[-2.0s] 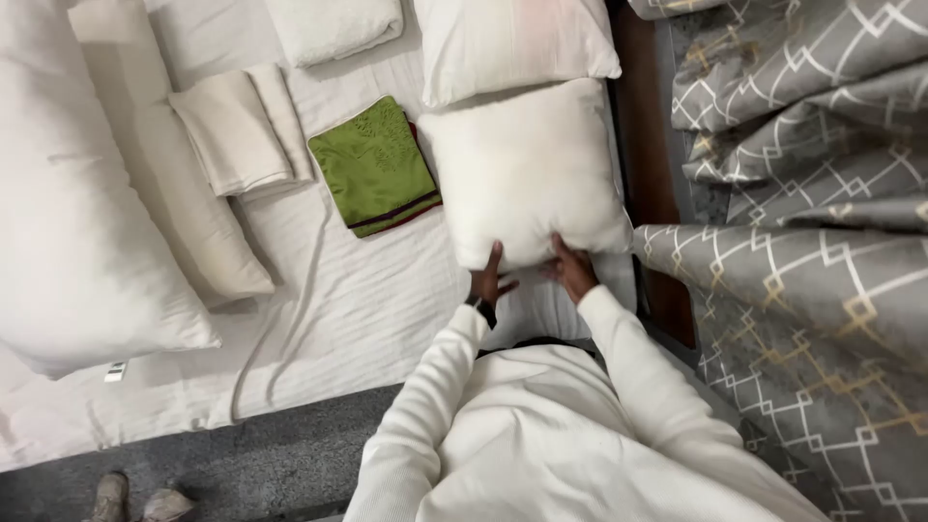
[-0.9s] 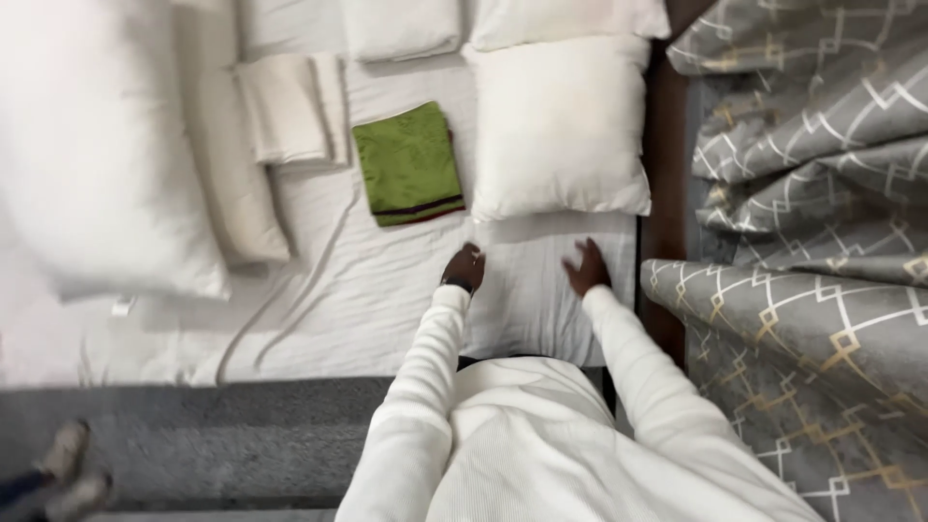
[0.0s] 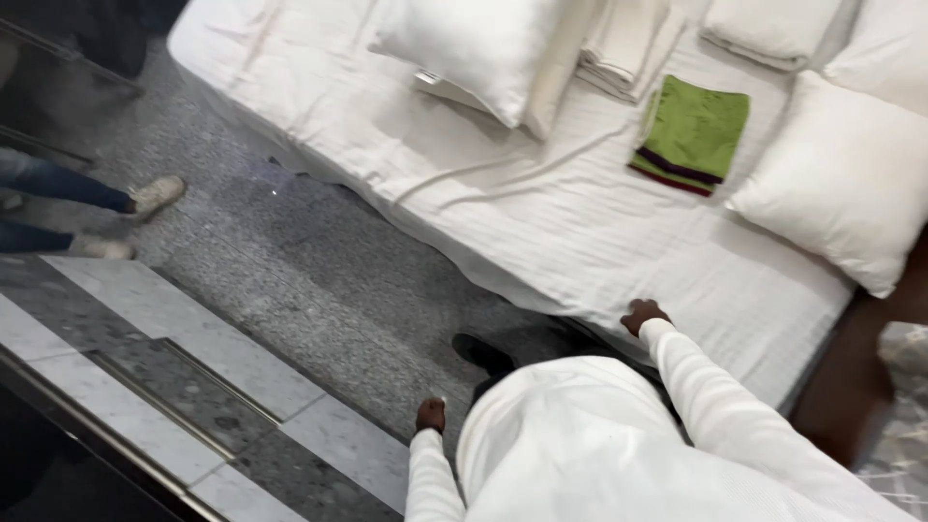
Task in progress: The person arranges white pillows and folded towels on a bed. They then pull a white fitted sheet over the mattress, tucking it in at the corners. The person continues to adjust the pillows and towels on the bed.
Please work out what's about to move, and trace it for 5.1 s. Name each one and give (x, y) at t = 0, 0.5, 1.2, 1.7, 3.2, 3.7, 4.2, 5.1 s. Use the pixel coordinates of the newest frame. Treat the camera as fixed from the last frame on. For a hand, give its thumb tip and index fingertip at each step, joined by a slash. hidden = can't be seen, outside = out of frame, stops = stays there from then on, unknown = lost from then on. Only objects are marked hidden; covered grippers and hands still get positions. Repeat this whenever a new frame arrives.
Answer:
long white pillow: (467, 46) (467, 46) (467, 46) outside outside outside outside outside
long cream pillow: (558, 70) (558, 70) (558, 70) (558, 70) (558, 70) (558, 70) (558, 70) (551, 17)
left hand: (444, 388)/(444, 388) (366, 314)/(367, 319) (377, 65)/(370, 64) (429, 10)/outside outside (266, 4)/outside (340, 18)/(328, 33) (389, 80)/(394, 83)
right hand: (622, 316)/(634, 300) (508, 255)/(520, 246) (494, 60)/(525, 71) (501, 79)/(527, 72) outside (375, 53)/(379, 50) (467, 153)/(473, 150) (540, 89)/(566, 108)

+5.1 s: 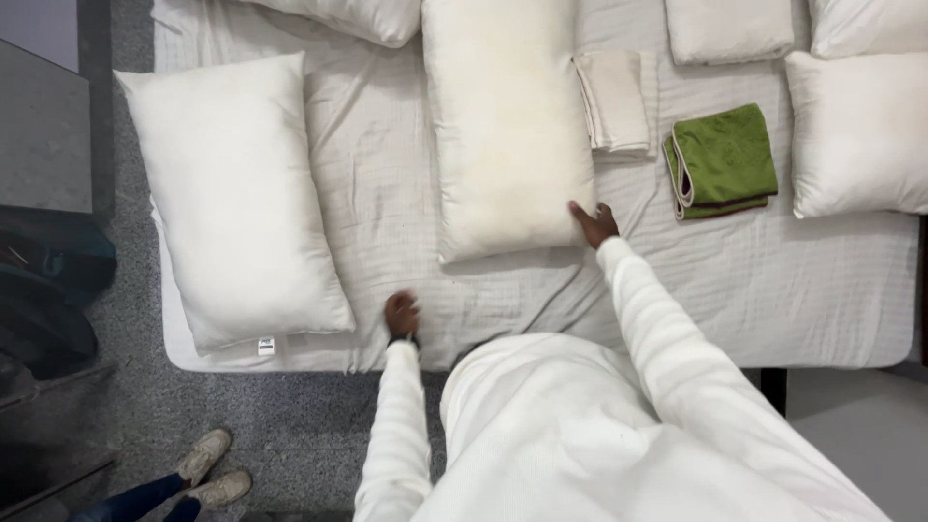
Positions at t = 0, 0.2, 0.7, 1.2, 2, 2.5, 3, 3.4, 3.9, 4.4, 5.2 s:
long cream pillow: (508, 119) (492, 124) (485, 159) (216, 216) (132, 130) (179, 125) (191, 152) (212, 168) stops
folded cream cloth: (612, 101) (612, 101) (612, 101) (612, 101) (612, 101) (612, 101) (612, 101) (634, 58) (488, 268) (477, 299) (387, 89)
left hand: (404, 289)/(408, 285) (439, 251)/(452, 262) (352, 229)/(362, 235) (130, 304)/(116, 320) (215, 245)/(138, 248) (314, 199)/(322, 189) (365, 237)/(368, 218) (474, 219)/(472, 213) (409, 250)/(456, 224) (450, 302)/(454, 290) (474, 249)/(467, 246)
right hand: (567, 208)/(595, 201) (545, 223)/(555, 195) (501, 257)/(499, 235) (293, 312)/(294, 289) (599, 253)/(617, 243) (601, 237)/(618, 225) (654, 103)/(673, 93) (619, 97)/(620, 104) (545, 302)/(526, 275) (481, 303)/(483, 270) (562, 270)/(569, 252)

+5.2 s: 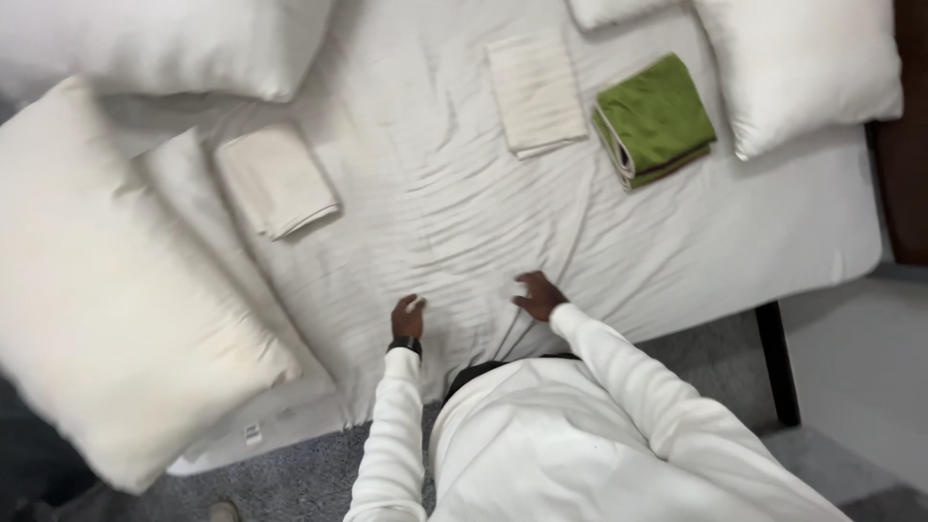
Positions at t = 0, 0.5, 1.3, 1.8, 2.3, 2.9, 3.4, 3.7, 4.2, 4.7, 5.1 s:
folded striped cream cloth: (535, 93) (535, 93) (496, 210) (365, 270) (346, 215) stops
stack of folded green cloths: (654, 119) (654, 119) (654, 119) (654, 119) (654, 119) (654, 119) (656, 120) (580, 234) (583, 244) (555, 252) (441, 159)
left hand: (421, 292)/(413, 287) (509, 220)/(477, 223) (479, 254)/(486, 251) (367, 311)/(362, 296) (444, 369)/(408, 340) (520, 307)/(491, 272) (588, 266)/(577, 260) (534, 246)/(524, 255) (556, 267)/(543, 252) (535, 281)/(516, 269) (427, 203)/(405, 185)
right hand: (512, 298)/(517, 276) (592, 178)/(604, 165) (508, 239)/(508, 244) (409, 321)/(404, 311) (538, 251)/(533, 273) (657, 143)/(641, 156) (652, 156)/(659, 153) (607, 284)/(601, 285) (608, 266)/(613, 248) (575, 247)/(568, 239) (475, 140)/(473, 123)

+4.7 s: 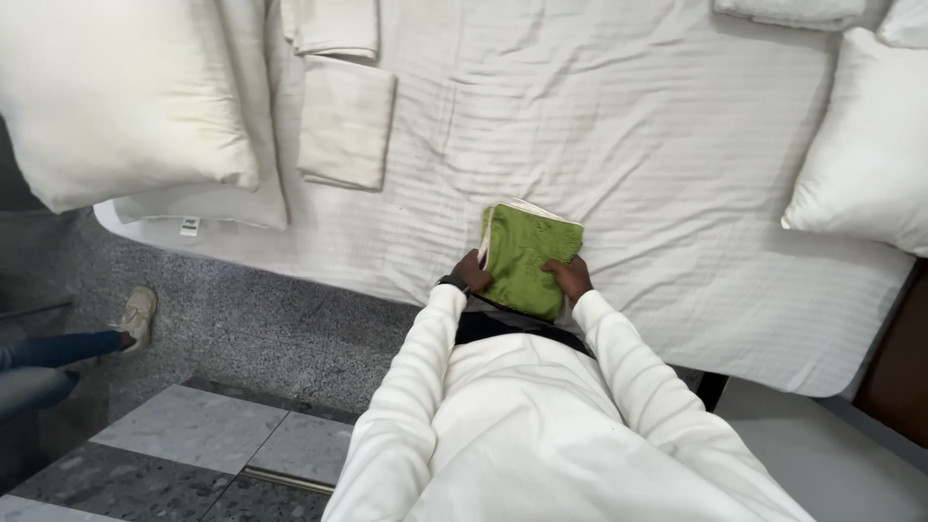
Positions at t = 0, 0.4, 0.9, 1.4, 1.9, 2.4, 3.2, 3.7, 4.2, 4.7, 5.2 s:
white square cushion: (870, 142) (870, 142) (870, 142) (870, 142) (870, 142) (870, 142) (771, 236) (682, 277) (537, 177) (388, 127) (428, 134)
stack of folded green cloths: (529, 258) (458, 108) outside stops
left hand: (494, 274)/(485, 254) (416, 145)/(404, 117) (431, 234)/(412, 187) (422, 249)/(393, 204) (605, 305)/(592, 267) (759, 227)/(727, 210) (697, 307)/(680, 305) (627, 349)/(616, 330) (441, 290)/(435, 274) (422, 182)/(404, 169) (494, 227)/(463, 188)
right hand: (544, 263)/(545, 251) (485, 105)/(497, 86) (563, 296)/(569, 285) (565, 404)/(569, 400) (696, 362)/(697, 353) (902, 276)/(923, 266) (848, 306)/(835, 288) (768, 275)/(752, 262) (644, 199)/(642, 167) (593, 287)/(590, 265) (651, 316)/(656, 303)

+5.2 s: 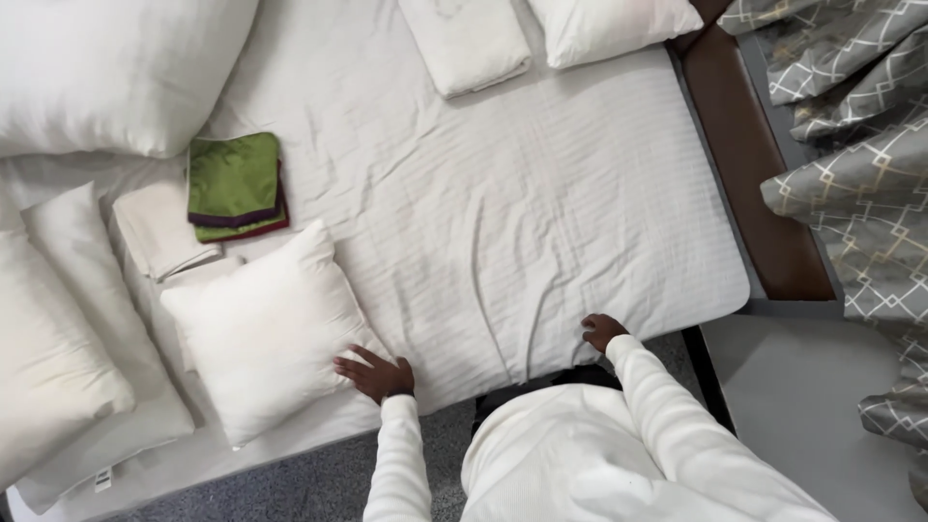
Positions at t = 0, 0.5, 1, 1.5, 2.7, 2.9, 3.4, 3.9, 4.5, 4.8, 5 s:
pink-stained square cushion: (612, 23) (612, 23) (612, 23) outside (679, 186) (649, 200) (569, 258) (498, 260) (369, 120) stops
left hand: (398, 357)/(351, 346) (537, 316)/(500, 302) (676, 214)/(647, 188) (677, 206)/(658, 183) (663, 247)/(632, 254) (639, 266)/(612, 266) (527, 316)/(516, 318) (449, 318)/(446, 313) (373, 245)/(366, 243) (500, 344)/(485, 317) (495, 333)/(484, 312)
right hand: (583, 336)/(583, 323) (642, 247)/(642, 235) (720, 38)/(740, 7) outside (752, 158)/(738, 173) (703, 181)/(690, 189) (597, 248)/(594, 242) (529, 263)/(530, 227) (454, 179)/(461, 156) (590, 308)/(572, 277) (630, 303)/(612, 280)

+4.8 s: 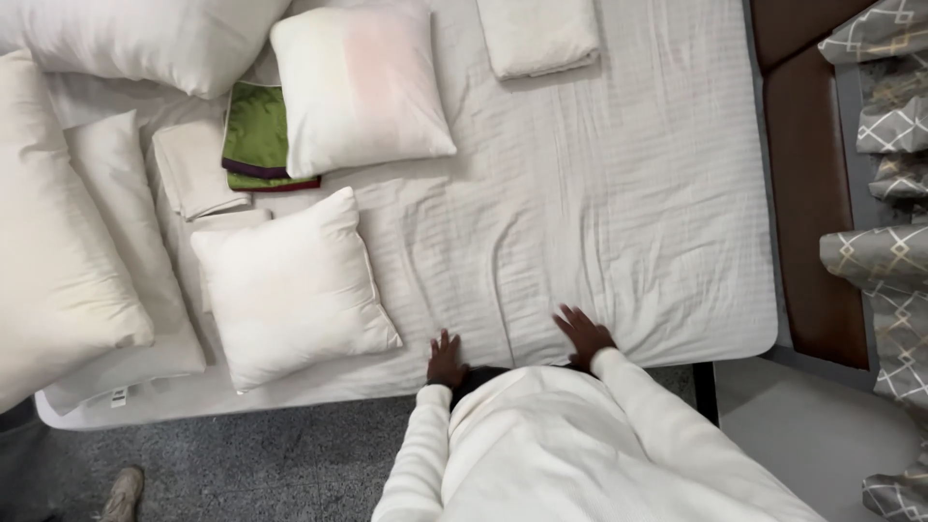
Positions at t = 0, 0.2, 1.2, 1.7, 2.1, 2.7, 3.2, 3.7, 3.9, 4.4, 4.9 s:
folded white towel: (539, 35) (539, 35) (539, 35) (616, 18) (673, 151) (659, 242) (450, 244) (544, 279) stops
left hand: (466, 365)/(457, 333) (464, 351)/(457, 327) (559, 180)/(546, 157) (580, 171)/(561, 150) (624, 213)/(592, 203) (593, 287)/(544, 265) (467, 311)/(427, 285) (530, 310)/(487, 291) (583, 295)/(566, 290) (695, 304)/(669, 294) (719, 312)/(693, 303)
right hand: (564, 348)/(553, 312) (606, 350)/(593, 322) (604, 92)/(617, 71) (631, 43)/(626, 43) (689, 230)/(679, 217) (642, 267)/(633, 240) (612, 301)/(616, 285) (715, 381)/(721, 367) (746, 351)/(745, 334) (846, 289)/(842, 271) (831, 277)/(838, 257)

